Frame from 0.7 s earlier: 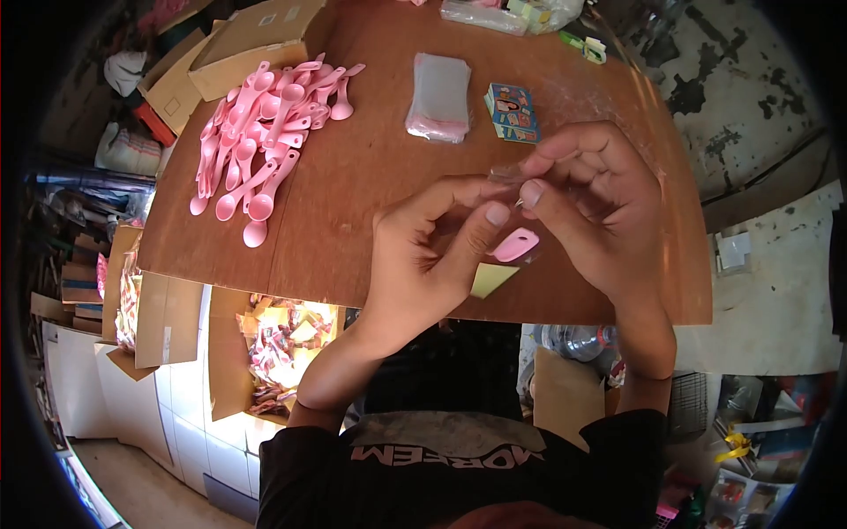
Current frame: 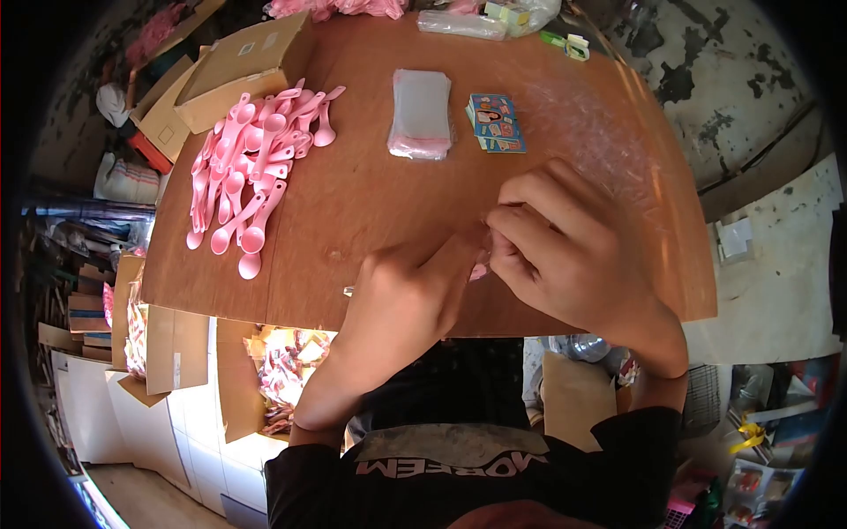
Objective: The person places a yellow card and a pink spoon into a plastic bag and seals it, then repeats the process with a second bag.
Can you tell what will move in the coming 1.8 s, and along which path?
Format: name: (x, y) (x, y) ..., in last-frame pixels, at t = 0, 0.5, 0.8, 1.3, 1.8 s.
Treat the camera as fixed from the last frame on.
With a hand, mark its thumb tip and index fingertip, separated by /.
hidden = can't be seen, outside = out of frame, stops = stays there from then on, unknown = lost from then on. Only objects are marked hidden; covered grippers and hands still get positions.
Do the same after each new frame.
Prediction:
clear plastic bag with pink spoon and yellow card: (479, 268) (465, 259) (459, 254) (450, 235) (454, 222)
left hand: (463, 255)/(473, 243) (424, 245)/(426, 223) (419, 236)/(423, 216) (434, 222)/(416, 182) (473, 252)/(451, 193)
right hand: (507, 231)/(514, 226) (664, 155)/(647, 144) (609, 127)/(610, 120) (461, 222)/(461, 196) (483, 184)/(472, 160)

